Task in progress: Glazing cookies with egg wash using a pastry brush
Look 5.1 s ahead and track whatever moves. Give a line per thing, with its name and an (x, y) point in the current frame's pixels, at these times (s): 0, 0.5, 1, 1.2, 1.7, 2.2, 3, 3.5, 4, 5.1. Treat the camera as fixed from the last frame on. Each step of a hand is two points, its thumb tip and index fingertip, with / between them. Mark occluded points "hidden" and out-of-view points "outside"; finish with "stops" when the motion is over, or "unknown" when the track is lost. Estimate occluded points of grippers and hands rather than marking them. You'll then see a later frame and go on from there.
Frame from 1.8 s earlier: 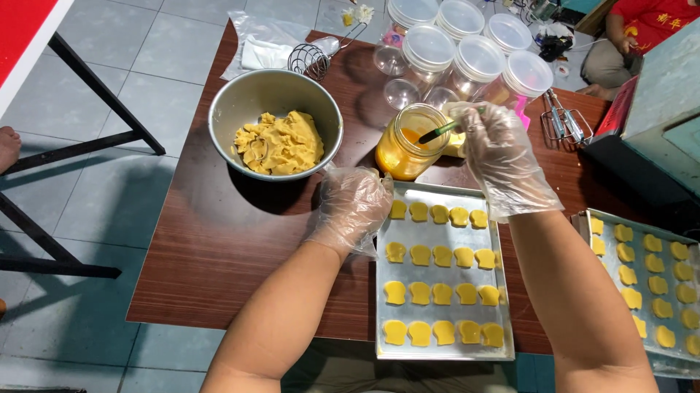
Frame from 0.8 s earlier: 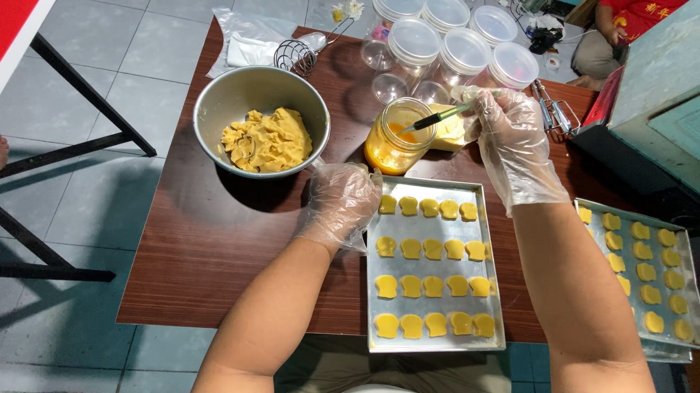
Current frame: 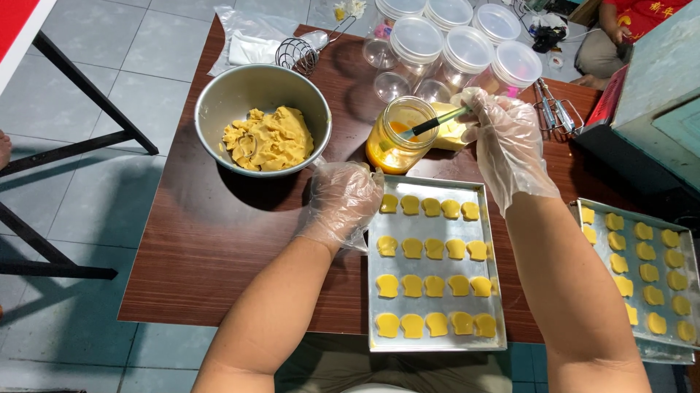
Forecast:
green-handled pastry brush: (437, 121) (444, 106) (435, 120) (438, 121) (455, 118) (505, 271) (436, 292) (443, 294) (452, 297) (471, 301)
right hand: (459, 94)/(464, 102) (473, 97)/(467, 89) (462, 101)/(459, 93) (464, 100)/(461, 93) (496, 93)/(493, 92) (560, 273)/(536, 260) (479, 303)/(469, 292) (486, 307)/(479, 295) (501, 312)/(495, 301) (520, 314)/(512, 309)

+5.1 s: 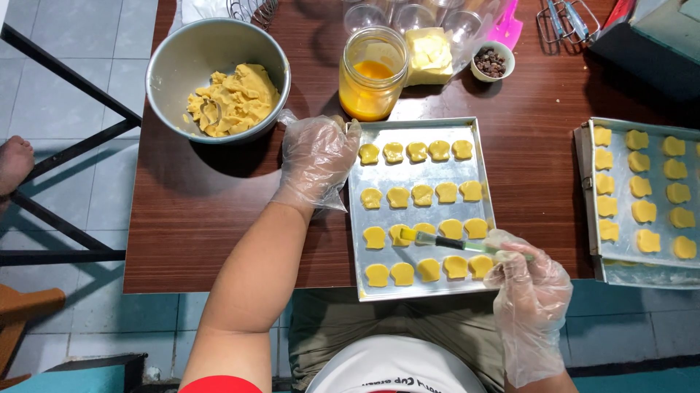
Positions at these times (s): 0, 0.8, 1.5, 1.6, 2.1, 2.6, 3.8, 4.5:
green-handled pastry brush: (462, 245) (451, 242) (456, 242) (468, 241) (467, 245) (467, 249) (479, 243) (486, 242)
right hand: (512, 252)/(506, 248) (495, 250)/(488, 243) (499, 248)/(493, 244) (515, 247)/(507, 245) (513, 250)/(508, 247) (511, 254)/(508, 250) (524, 245)/(518, 245) (529, 245)/(525, 243)

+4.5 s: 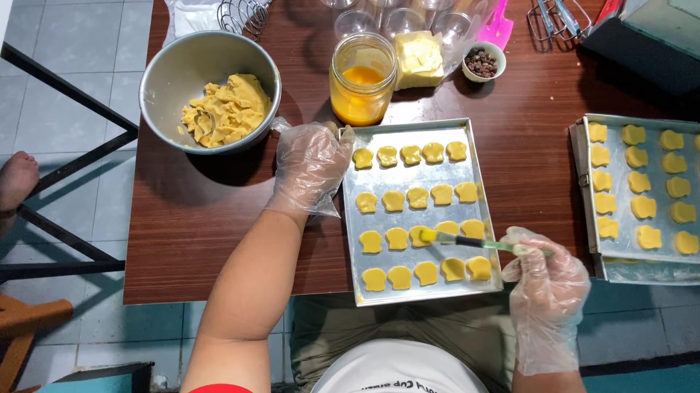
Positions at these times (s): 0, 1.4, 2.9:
green-handled pastry brush: (482, 243) (518, 240) (510, 239)
right hand: (526, 245)/(522, 244) (568, 246)/(563, 246) (557, 242)/(551, 242)

